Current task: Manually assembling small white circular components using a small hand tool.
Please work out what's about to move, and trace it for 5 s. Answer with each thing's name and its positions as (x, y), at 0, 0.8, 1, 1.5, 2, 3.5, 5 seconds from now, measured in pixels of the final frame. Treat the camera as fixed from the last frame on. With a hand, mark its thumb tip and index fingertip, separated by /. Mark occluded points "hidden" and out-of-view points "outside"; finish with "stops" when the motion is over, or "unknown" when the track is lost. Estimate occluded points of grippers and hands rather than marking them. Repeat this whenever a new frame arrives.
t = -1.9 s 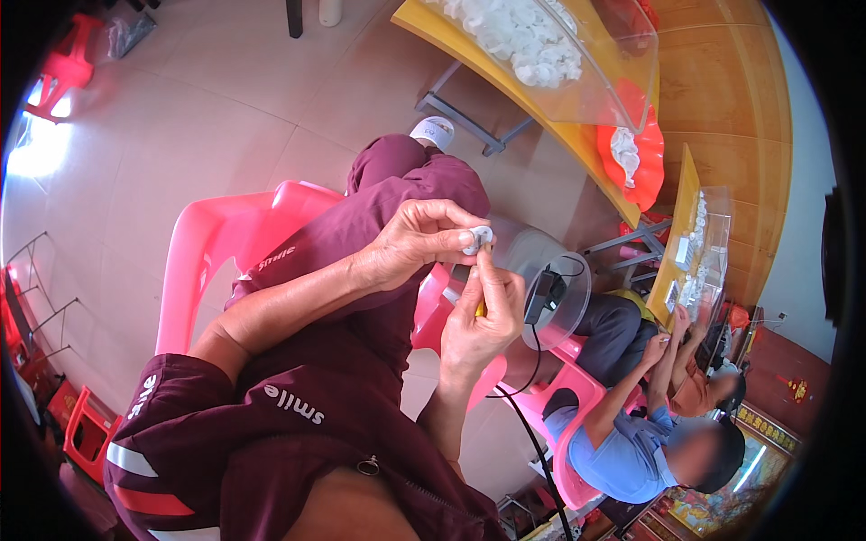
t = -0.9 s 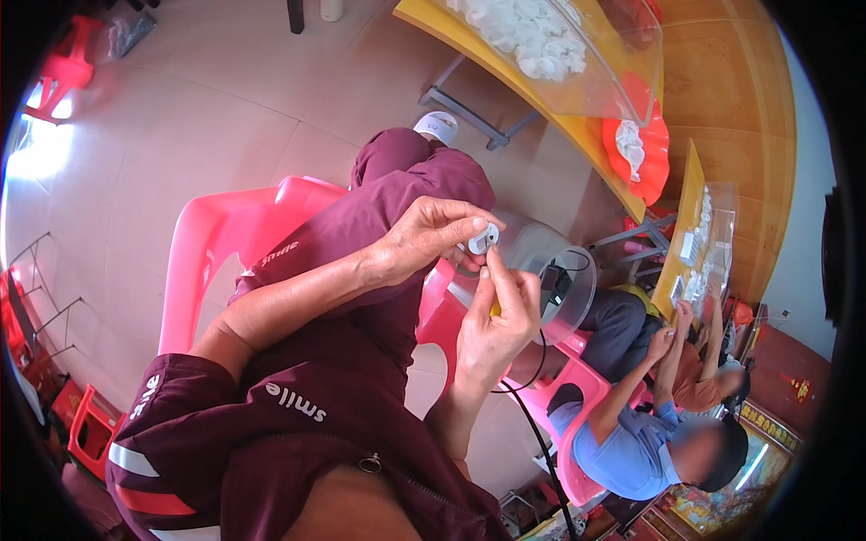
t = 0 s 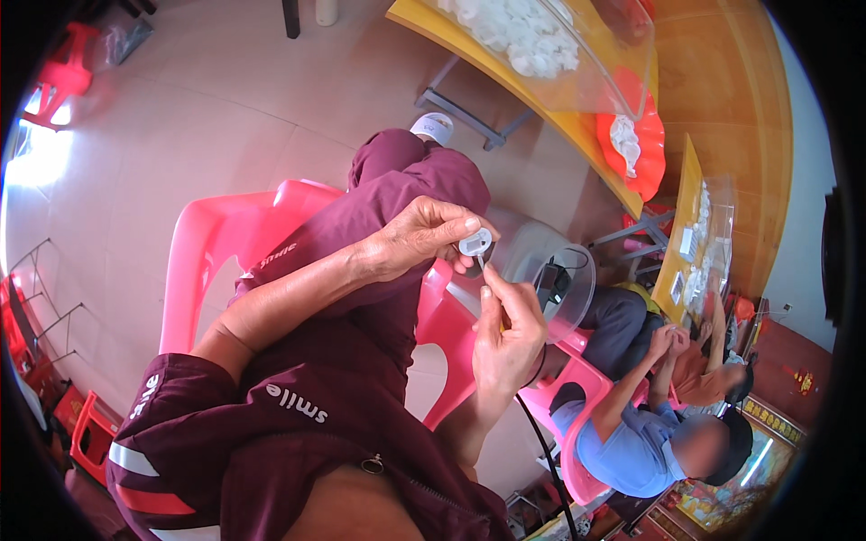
small white round plastic component: (475, 242) (474, 242) (474, 247) (574, 206) (646, 175) hidden hidden
small white round plastic component: hidden hidden hidden hidden hidden outside (493, 245)
small yellow-handled hand tool: (494, 292) (495, 291) (492, 291) (485, 303) (495, 259) (492, 270) hidden
left hand: (475, 222)/(491, 239) (481, 211)/(486, 245) (483, 219)/(481, 252) (481, 249)/(475, 252) (650, 192)/(648, 175) outside (489, 221)/(510, 221)
right hand: (486, 288)/(489, 263) (485, 280)/(494, 262) (482, 281)/(490, 263) (482, 293)/(483, 280) (494, 258)/(497, 247) (489, 263)/(493, 254) (523, 247)/(526, 235)

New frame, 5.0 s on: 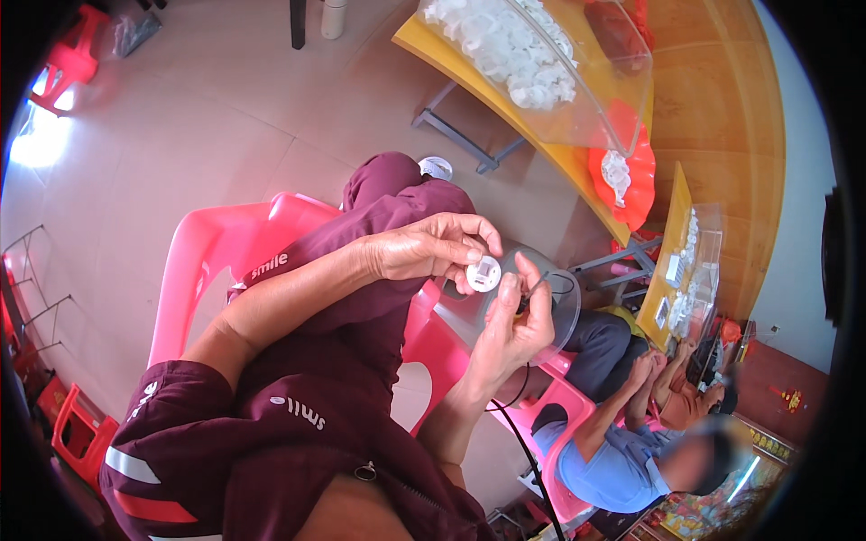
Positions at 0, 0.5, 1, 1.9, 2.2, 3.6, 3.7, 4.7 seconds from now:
small white round plastic component: (483, 273) (493, 275) (493, 261) stops
small yellow-handled hand tool: hidden (484, 321) (479, 314) (503, 306) (497, 308) (496, 297) stops
right hand: (512, 276)/(515, 264) (504, 270)/(507, 263) (505, 261)/(509, 257) (496, 288)/(512, 260) (487, 291)/(504, 264) stops

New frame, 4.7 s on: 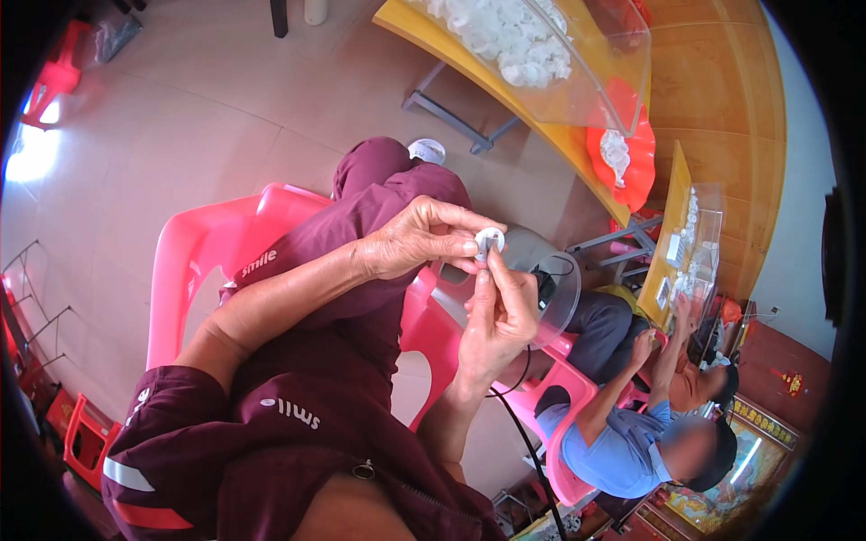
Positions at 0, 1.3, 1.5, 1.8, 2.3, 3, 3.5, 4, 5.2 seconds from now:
small white round plastic component: (489, 242) (481, 249) (479, 249) (478, 251) (481, 245) (480, 251) (481, 250) (475, 248) (469, 246)
small yellow-handled hand tool: (490, 281) (484, 300) (482, 299) (477, 294) (479, 286) (481, 299) (479, 291) (481, 295) (473, 292)
left hand: (475, 243)/(499, 227) (471, 257)/(493, 236) (470, 260)/(492, 240) (473, 260)/(493, 240) (467, 250)/(492, 230) (470, 260)/(494, 238) (471, 254)/(492, 238) (472, 244)/(492, 240) (478, 221)/(468, 254)
right hand: (481, 273)/(496, 247) (476, 282)/(482, 261) (476, 286)/(480, 263) (470, 296)/(485, 253) (469, 278)/(480, 255) (478, 288)/(479, 262) stops

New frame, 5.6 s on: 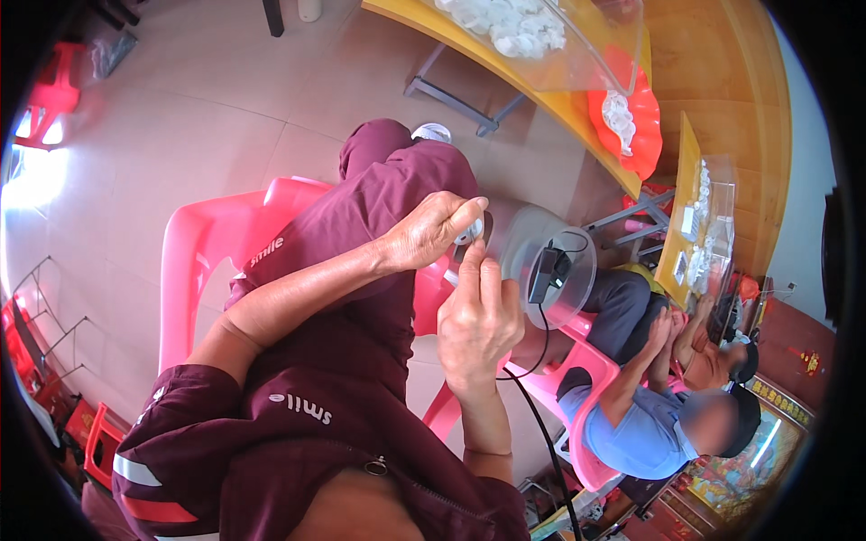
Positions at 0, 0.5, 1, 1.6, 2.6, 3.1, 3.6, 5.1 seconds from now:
small white round plastic component: (470, 230) (467, 223) (470, 226) (468, 228) (470, 222) (473, 236) (465, 237) (461, 246)
left hand: (484, 200)/(468, 239) (475, 190)/(474, 240) (478, 195)/(476, 236) (477, 194)/(471, 241) (473, 195)/(476, 230) (485, 212)/(471, 243) (478, 204)/(475, 249) (474, 227)/(465, 247)

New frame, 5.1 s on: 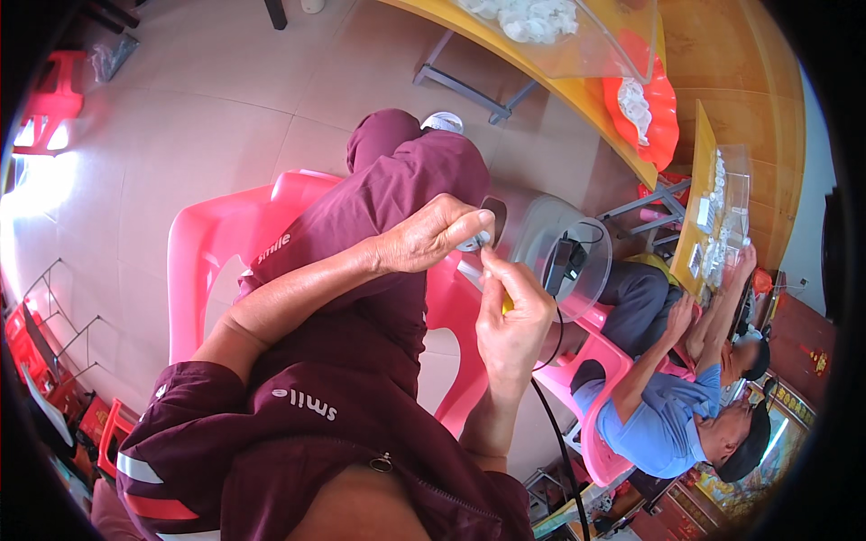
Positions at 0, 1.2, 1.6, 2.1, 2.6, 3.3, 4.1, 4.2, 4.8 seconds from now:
small white round plastic component: (474, 241) (479, 235) (477, 236) (472, 242) (479, 229) (488, 227) (496, 223) stops
small yellow-handled hand tool: (501, 287) (492, 277) (485, 276) (488, 278) (510, 283) (500, 278) stops
left hand: (487, 222)/(478, 242) (489, 208)/(484, 243) (490, 211)/(478, 241) (493, 219)/(474, 248) (488, 201)/(498, 241) (488, 213)/(510, 227) (490, 209)/(516, 214) (489, 211)/(515, 214) (490, 219)/(516, 217)
right hand: (487, 275)/(487, 250) (494, 266)/(492, 241) (489, 272)/(484, 246) (487, 278)/(484, 251) (502, 266)/(505, 242) (497, 261)/(503, 236) stops

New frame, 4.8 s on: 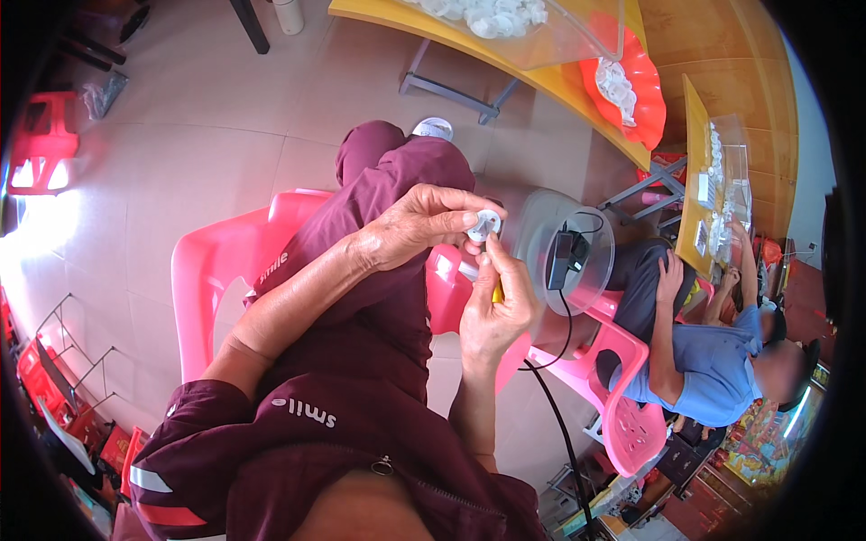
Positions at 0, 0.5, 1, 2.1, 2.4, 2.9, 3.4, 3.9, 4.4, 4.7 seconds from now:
small white round plastic component: (484, 226) (483, 221) (486, 220) (489, 213) stops
left hand: (476, 218)/(502, 213) (477, 214)/(500, 210) (477, 213)/(501, 208) (480, 209)/(501, 201) (471, 200)/(497, 194) (466, 200)/(496, 190) (466, 208)/(493, 192) (468, 207)/(494, 192) (472, 214)/(494, 193) (473, 219)/(494, 195)
right hand: (485, 256)/(492, 232) (486, 253)/(491, 231) (485, 255)/(493, 226) (490, 251)/(498, 217) (504, 265)/(512, 228) (497, 261)/(509, 224) (485, 258)/(494, 223) stops

